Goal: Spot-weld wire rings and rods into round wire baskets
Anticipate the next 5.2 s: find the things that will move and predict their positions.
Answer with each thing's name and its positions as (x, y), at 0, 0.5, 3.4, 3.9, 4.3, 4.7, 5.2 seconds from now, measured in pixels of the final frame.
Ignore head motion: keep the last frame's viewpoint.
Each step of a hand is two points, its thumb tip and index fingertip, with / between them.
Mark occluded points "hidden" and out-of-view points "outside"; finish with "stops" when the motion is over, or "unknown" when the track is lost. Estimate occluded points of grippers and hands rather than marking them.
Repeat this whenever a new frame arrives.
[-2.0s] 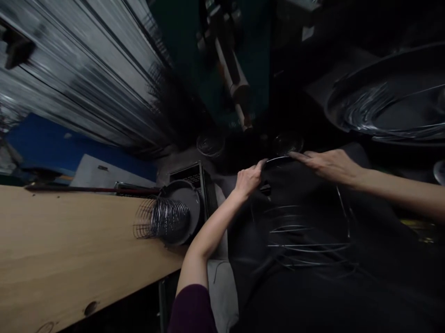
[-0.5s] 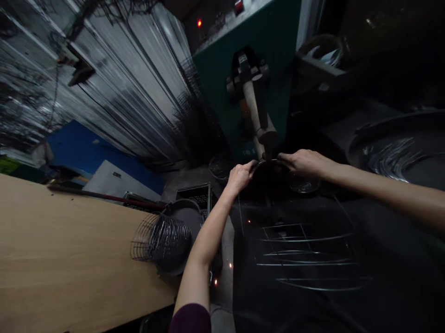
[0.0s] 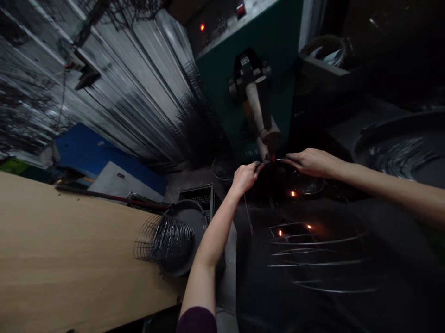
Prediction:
curved wire basket: (311, 233) (306, 231) hidden (265, 179) (264, 180) (263, 181) (260, 182)
right hand: (281, 162)/(286, 163) (301, 164)/(300, 168) unknown

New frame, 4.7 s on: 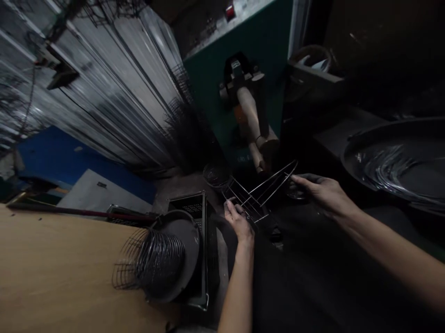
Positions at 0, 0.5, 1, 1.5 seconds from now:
right hand: (290, 178)/(290, 178) (278, 181)/(277, 180) (275, 179)/(274, 178) (291, 186)/(289, 183)

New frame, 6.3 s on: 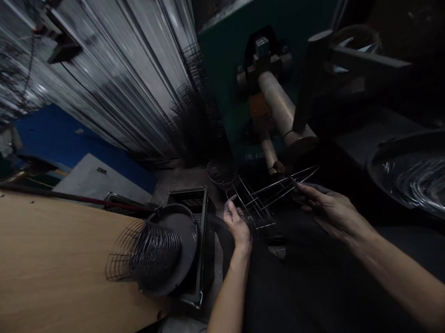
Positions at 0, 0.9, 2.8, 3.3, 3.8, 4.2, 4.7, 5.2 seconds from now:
curved wire basket frame: hidden hidden (135, 262) (89, 262) (285, 239) (299, 257) stops
left hand: (230, 201)/(236, 198) (226, 195)/(231, 191) (123, 302)/(111, 297) (28, 298)/(54, 286) (283, 280)/(253, 221) (288, 262)/(281, 238) (295, 243)/(285, 219) (410, 265)/(406, 274)

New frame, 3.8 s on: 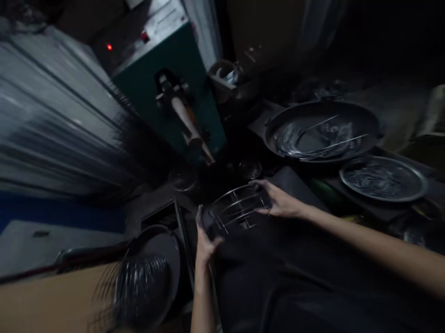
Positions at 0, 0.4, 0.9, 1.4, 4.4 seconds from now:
curved wire basket frame: (236, 209) (252, 217) stops
bunch of curved wire rods: hidden hidden hidden (253, 157) (210, 216)
left hand: (227, 231)/(206, 205) (238, 222)/(230, 208) (225, 204)/(220, 193) (261, 187)/(269, 193) (220, 210)/(216, 205)
right hand: (257, 212)/(250, 186) (311, 152)/(312, 149) unknown

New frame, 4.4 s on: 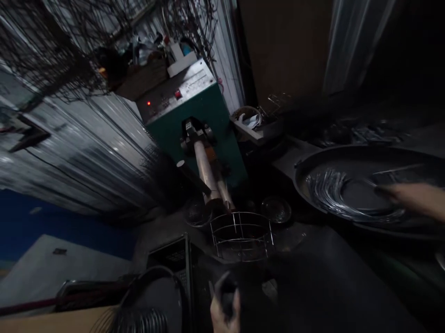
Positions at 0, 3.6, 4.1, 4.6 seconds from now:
bunch of curved wire rods: (221, 291) (261, 236) (257, 237) (259, 265)
right hand: (380, 183)/(382, 185) (266, 226)/(258, 218) (273, 233)/(256, 221) (275, 277)/(267, 267)

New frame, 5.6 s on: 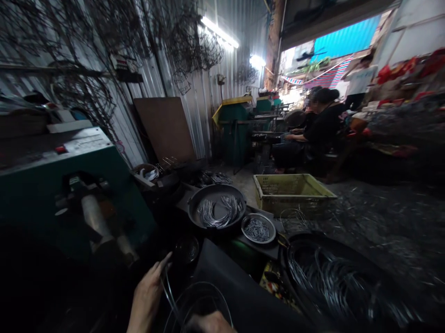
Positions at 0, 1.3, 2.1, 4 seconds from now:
curved wire basket frame: (200, 305) (200, 305) (167, 304) (154, 276)
bunch of curved wire rods: (170, 294) (175, 269) (146, 251) (147, 248)
left hand: (164, 266)/(169, 252) outside (157, 325)/(135, 292) (137, 296)/(116, 289)
right hand: outside (181, 282)/(182, 288) (143, 262)/(146, 263) (137, 239)/(138, 243)

